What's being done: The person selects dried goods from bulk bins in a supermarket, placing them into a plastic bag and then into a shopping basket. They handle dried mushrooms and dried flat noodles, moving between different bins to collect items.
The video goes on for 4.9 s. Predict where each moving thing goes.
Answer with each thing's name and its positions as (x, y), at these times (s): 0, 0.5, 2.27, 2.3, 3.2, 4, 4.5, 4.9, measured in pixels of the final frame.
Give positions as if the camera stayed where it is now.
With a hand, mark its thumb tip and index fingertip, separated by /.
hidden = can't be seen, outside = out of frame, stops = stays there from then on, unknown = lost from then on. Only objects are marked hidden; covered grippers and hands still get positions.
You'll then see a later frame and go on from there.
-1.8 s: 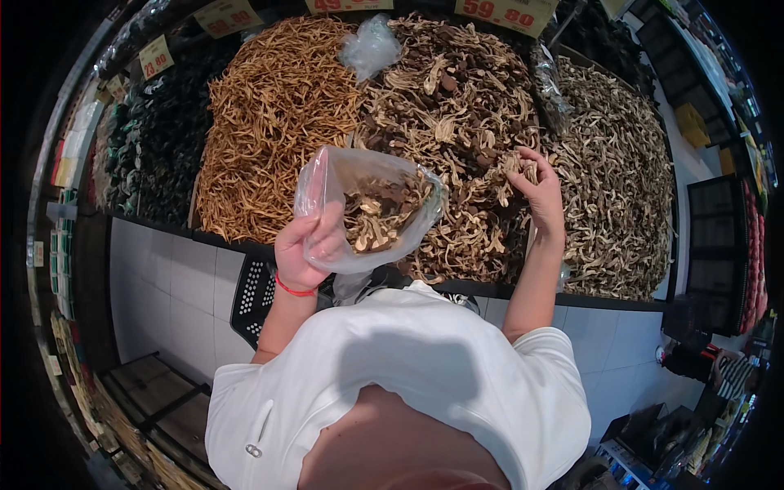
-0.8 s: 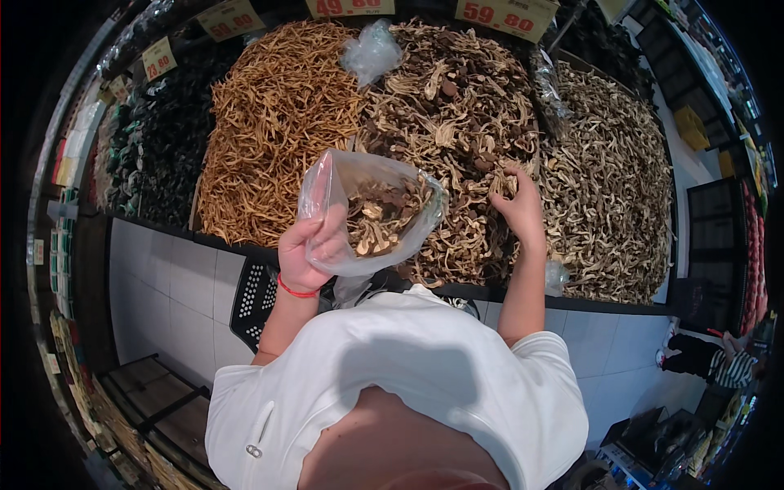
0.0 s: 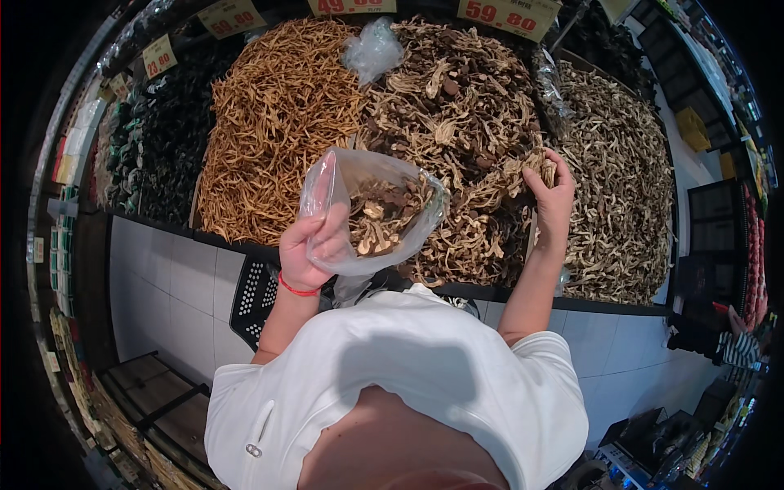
clear plastic bag of dried mushrooms: (375, 211) (374, 211) (353, 221) (351, 223) (306, 263) (320, 270) (314, 269) (304, 270)
small bunch of dried mushrooms: hidden hidden hidden hidden hidden (508, 176) (521, 158) (515, 154)
left hand: (314, 220)/(333, 167) (314, 218)/(333, 168) (269, 253)/(296, 178) (267, 257)/(294, 174) (239, 319)/(240, 232) (242, 304)/(256, 227) (251, 296)/(260, 225) (250, 297)/(255, 227)
right hand: (525, 168)/(539, 150) (528, 157)/(542, 140) (427, 212)/(421, 180) (441, 203)/(440, 172) (475, 160)/(483, 144) (514, 175)/(523, 162) (525, 159)/(533, 144) (521, 145)/(526, 126)

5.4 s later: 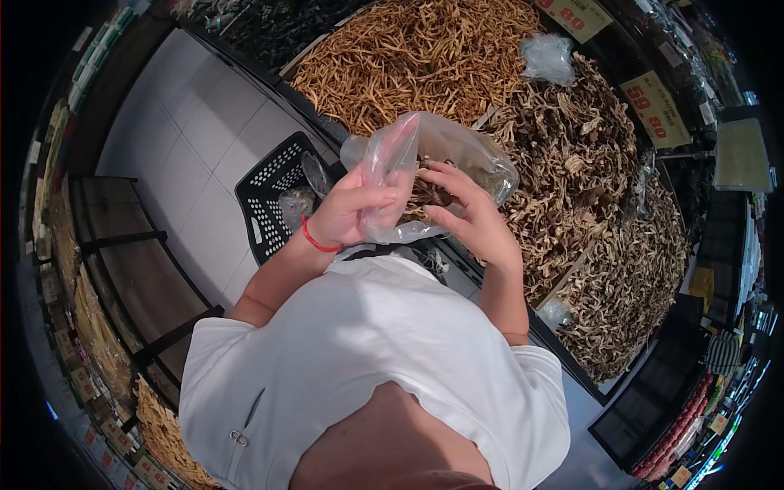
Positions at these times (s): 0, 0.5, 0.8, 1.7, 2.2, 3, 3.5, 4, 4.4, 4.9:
clear plastic bag of dried mushrooms: (431, 173) (382, 183) (385, 185) (413, 181) (415, 178) (384, 166) (396, 167) (365, 162) (352, 195) (280, 167)
black shopping basket with red handle: (284, 198) (284, 198) (284, 198) (284, 198) (284, 198) (284, 198) (284, 198) (259, 226) (259, 220) (262, 218)
small bunch of dried mushrooms: hidden hidden (589, 202) (496, 184) hidden hidden hidden hidden hidden hidden
left hand: (392, 196)/(409, 124) (341, 187)/(355, 120) (351, 186)/(366, 124) (360, 193)/(376, 129) (332, 200)/(344, 133) (284, 207)/(289, 197) (308, 255)/(306, 232) (315, 279)/(312, 279) (314, 278)/(308, 280) (322, 276)/(313, 276)
right hand: (432, 212)/(427, 175) (590, 176)/(600, 169) (573, 192)/(582, 189) (480, 211)/(483, 176) (450, 176)/(453, 157) (320, 188)/(313, 162) (307, 182)/(302, 180) (302, 171)/(301, 172) (325, 197)/(323, 196) (341, 223)/(341, 224)

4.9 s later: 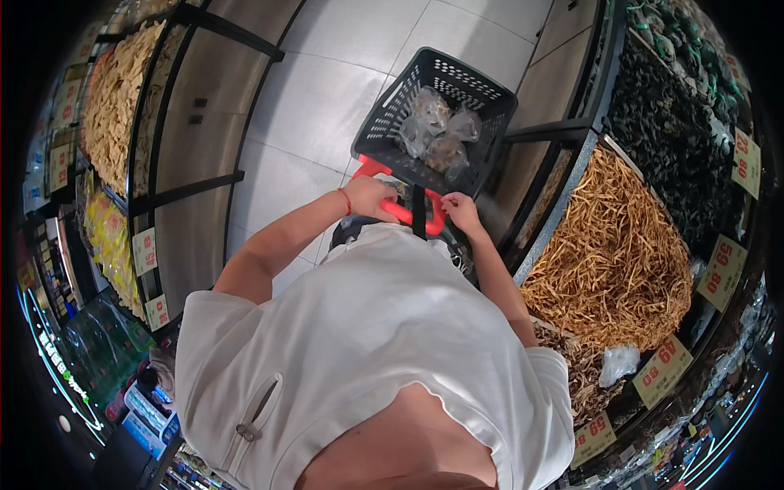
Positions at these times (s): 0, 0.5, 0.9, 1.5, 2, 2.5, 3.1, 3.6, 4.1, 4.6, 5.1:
black shopping basket with red handle: (434, 126) (435, 121) (435, 107) (440, 68) (450, 30) (446, 19) (465, 10) outside outside outside outside
left hand: (394, 220)/(387, 205) (406, 207)/(393, 194) (423, 185)/(410, 175) (447, 131)/(437, 124) (460, 70)/(448, 64) (449, 64)/(438, 60) (421, 35)/(412, 29) (437, 5)/outside outside outside outside
right hand: (444, 201)/(442, 199) (412, 204)/(419, 203) (433, 186)/(440, 174) (451, 143)/(450, 121) (488, 126)/(489, 120) (476, 70)/(475, 63) (444, 51)/(451, 55) (461, 17)/(464, 22) outside outside outside

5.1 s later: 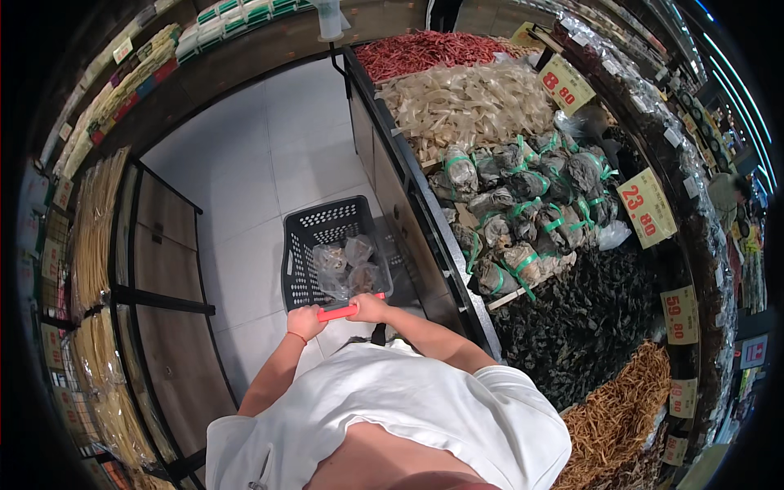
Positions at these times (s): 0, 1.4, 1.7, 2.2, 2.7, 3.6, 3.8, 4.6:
black shopping basket with red handle: (336, 255) (278, 173) (276, 161) (291, 143) (317, 126) (346, 86) stops
left hand: (324, 313)/(316, 317) (320, 239)/(316, 239) (313, 229)/(309, 228) (309, 212)/(303, 214) (298, 205)/(292, 205) (325, 161)/(323, 161) (324, 160)/(321, 160) (317, 162)/(316, 161)
right hand: (348, 319)/(355, 313) (346, 240)/(348, 236) (339, 229)/(344, 225) (333, 213)/(336, 210) (330, 176)/(333, 172) (575, 144)/(577, 146) (585, 146)/(584, 148) (580, 141)/(580, 141)

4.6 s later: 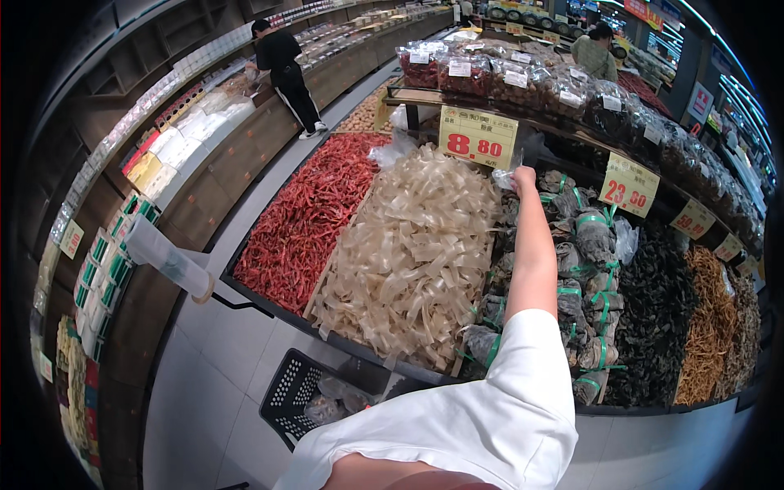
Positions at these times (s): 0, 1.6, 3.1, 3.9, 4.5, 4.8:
clear plastic bag with green print: (506, 176) (376, 341) (381, 370) (376, 364) (360, 359) (361, 361)
left hand: (332, 429)/(327, 426) (374, 378)/(386, 375) (316, 388)/(335, 348) (351, 388)/(333, 338) (343, 382)/(321, 338) (340, 383)/(323, 344)
right hand: (514, 168)/(511, 166) (389, 380)/(380, 364) (420, 383)/(403, 347) (419, 379)/(399, 353) (455, 268)/(461, 232) (456, 255)/(448, 223)

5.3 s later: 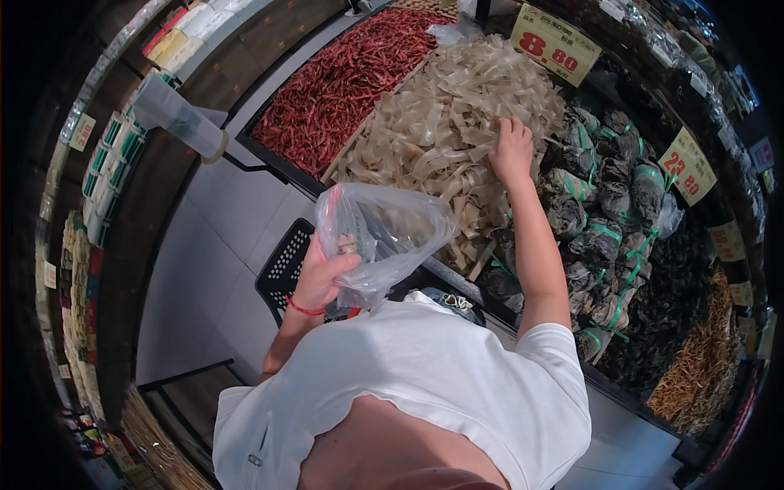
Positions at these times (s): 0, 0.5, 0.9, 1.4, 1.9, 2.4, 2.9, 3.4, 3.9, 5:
black shopping basket with red handle: (287, 269) (287, 269) (287, 269) (287, 269) (287, 269) (287, 269) (287, 269) (287, 269) (287, 269) (261, 278)
clear plastic bag with green print: (381, 239) (387, 240) (392, 238) (402, 226) (418, 215) (419, 221) (401, 220) (398, 206) (301, 242) (259, 337)
handful of dried flat noodles: (496, 132) (489, 132) (490, 130) (513, 121) (485, 155) (432, 215) hidden hidden hidden hidden
left hand: (354, 260)/(344, 214) (360, 261)/(349, 207) (365, 258)/(355, 202) (370, 236)/(365, 192) (397, 216)/(391, 176) (405, 223)/(401, 183) (379, 227)/(374, 187) (373, 213)/(369, 182) (276, 252)/(272, 226) (268, 367)/(255, 341)
right hand: (498, 148)/(502, 120) (495, 144)/(503, 117) (496, 140)/(501, 118) (508, 124)/(514, 107) (480, 158)/(468, 148) (444, 211)/(423, 197) (501, 163)/(523, 127) (503, 154)/(527, 120) (498, 181)/(502, 148) (301, 318)/(297, 316)

